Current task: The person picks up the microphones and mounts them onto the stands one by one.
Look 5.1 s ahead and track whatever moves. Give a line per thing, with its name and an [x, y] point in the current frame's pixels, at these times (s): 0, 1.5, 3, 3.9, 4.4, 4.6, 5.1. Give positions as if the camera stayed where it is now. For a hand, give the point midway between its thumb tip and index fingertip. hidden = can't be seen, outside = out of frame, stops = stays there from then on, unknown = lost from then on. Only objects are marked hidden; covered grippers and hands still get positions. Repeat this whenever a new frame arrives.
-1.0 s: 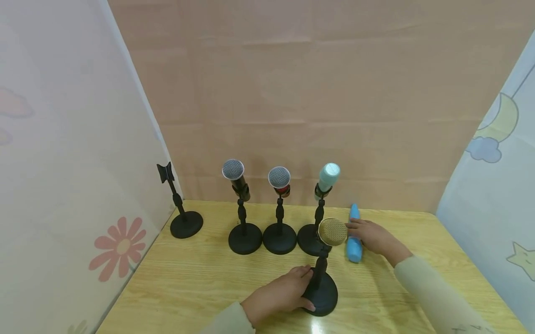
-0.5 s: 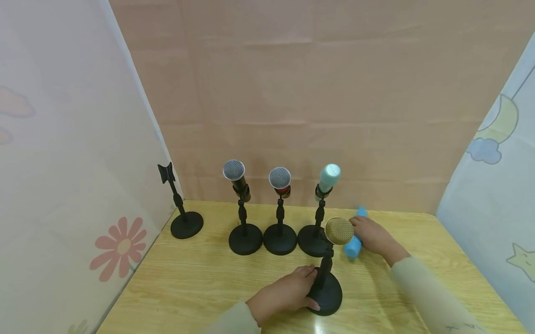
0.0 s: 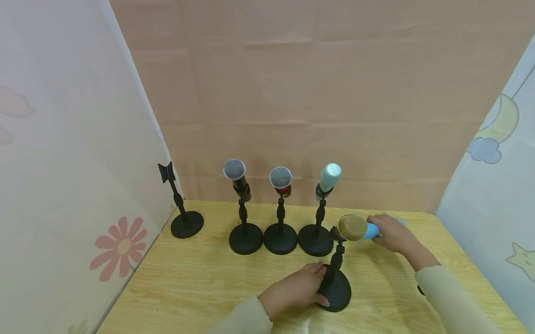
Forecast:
blue microphone: [380, 228] [423, 233] [391, 243] [378, 245] stops
gold microphone: [349, 228] [378, 204] [375, 191] stops
black microphone stand: [335, 267] [362, 244] [363, 228] [358, 226] stops
left hand: [333, 290] [361, 265] [352, 254] [279, 254] [238, 241] [220, 234] [198, 229]
right hand: [377, 236] [419, 226] [382, 242] [370, 246] stops

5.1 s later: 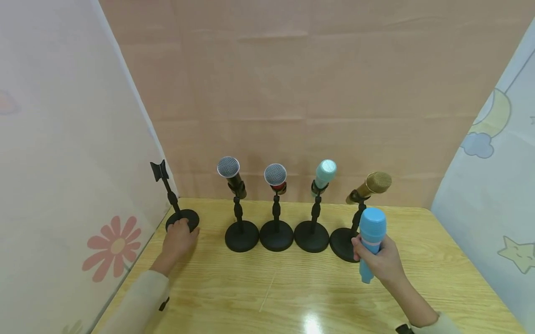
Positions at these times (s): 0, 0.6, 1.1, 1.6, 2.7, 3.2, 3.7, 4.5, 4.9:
blue microphone: [370, 242] [368, 244] [366, 244] [365, 244] [359, 245] [351, 244] [340, 241] [324, 235] [321, 231]
black microphone stand: [174, 203] [175, 203] [174, 203] [176, 205] [193, 228] [205, 238] [214, 248] [220, 251] [230, 255]
left hand: [193, 227] [183, 224] [182, 222] [186, 226] [203, 251] [213, 262] [228, 269] [229, 272] [240, 278]
right hand: [361, 244] [360, 245] [358, 246] [357, 247] [350, 249] [342, 247] [332, 245] [315, 240] [311, 236]

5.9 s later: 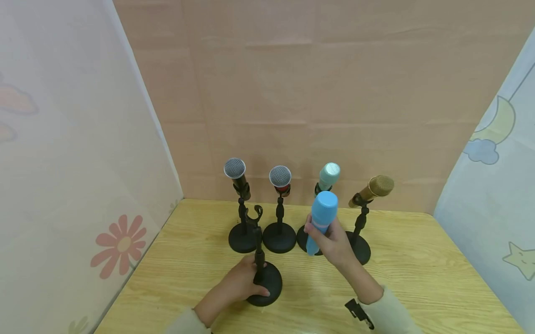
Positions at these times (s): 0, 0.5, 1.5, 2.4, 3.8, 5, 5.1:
blue microphone: [322, 218] [325, 212] [333, 198] [319, 193] [314, 199] [314, 205] [314, 206]
black microphone stand: [260, 259] [277, 262] [298, 262] [305, 262] stops
left hand: [271, 285] [286, 290] [306, 289] [313, 287] stops
right hand: [312, 225] [315, 220] [318, 205] [306, 195] [303, 207] [301, 213] [301, 214]

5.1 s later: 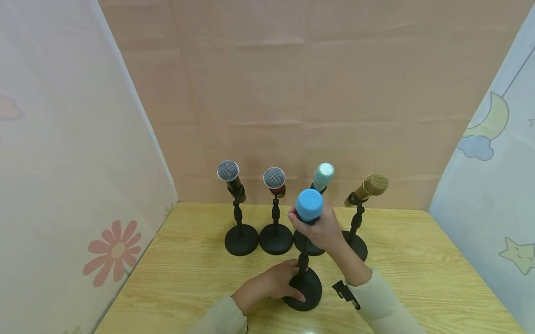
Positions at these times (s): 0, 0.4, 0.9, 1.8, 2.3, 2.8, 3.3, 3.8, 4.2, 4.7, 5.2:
left hand: [311, 289] [312, 289] [312, 289] [304, 275] [306, 264] [309, 263] stops
right hand: [295, 215] [298, 216] [311, 217] [317, 254] [310, 272] [305, 283] [308, 290] stops

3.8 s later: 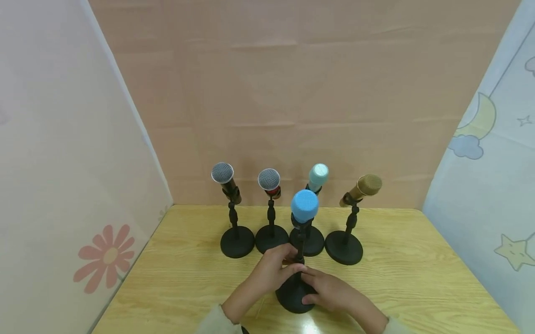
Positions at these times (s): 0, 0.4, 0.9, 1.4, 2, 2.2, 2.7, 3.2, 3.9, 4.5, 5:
blue microphone: [304, 208] [304, 208] [304, 215] [304, 215] [304, 215] [304, 215] [303, 223] [302, 228] stops
left hand: [307, 267] [309, 266] [310, 266] [309, 266] [308, 224] [316, 223] [315, 230] [314, 235] [306, 265] [310, 264] [312, 266]

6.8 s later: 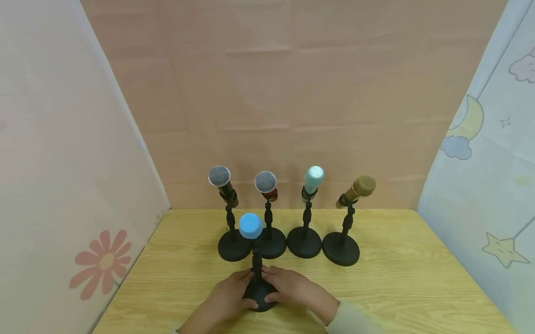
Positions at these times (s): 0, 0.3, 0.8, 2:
blue microphone: [252, 227] [228, 228] [198, 226] [176, 201]
black microphone stand: [257, 267] [239, 268] [214, 264] [193, 239]
left hand: [258, 294] [241, 295] [218, 291] [197, 264]
right hand: [264, 293] [246, 293] [223, 289] [205, 263]

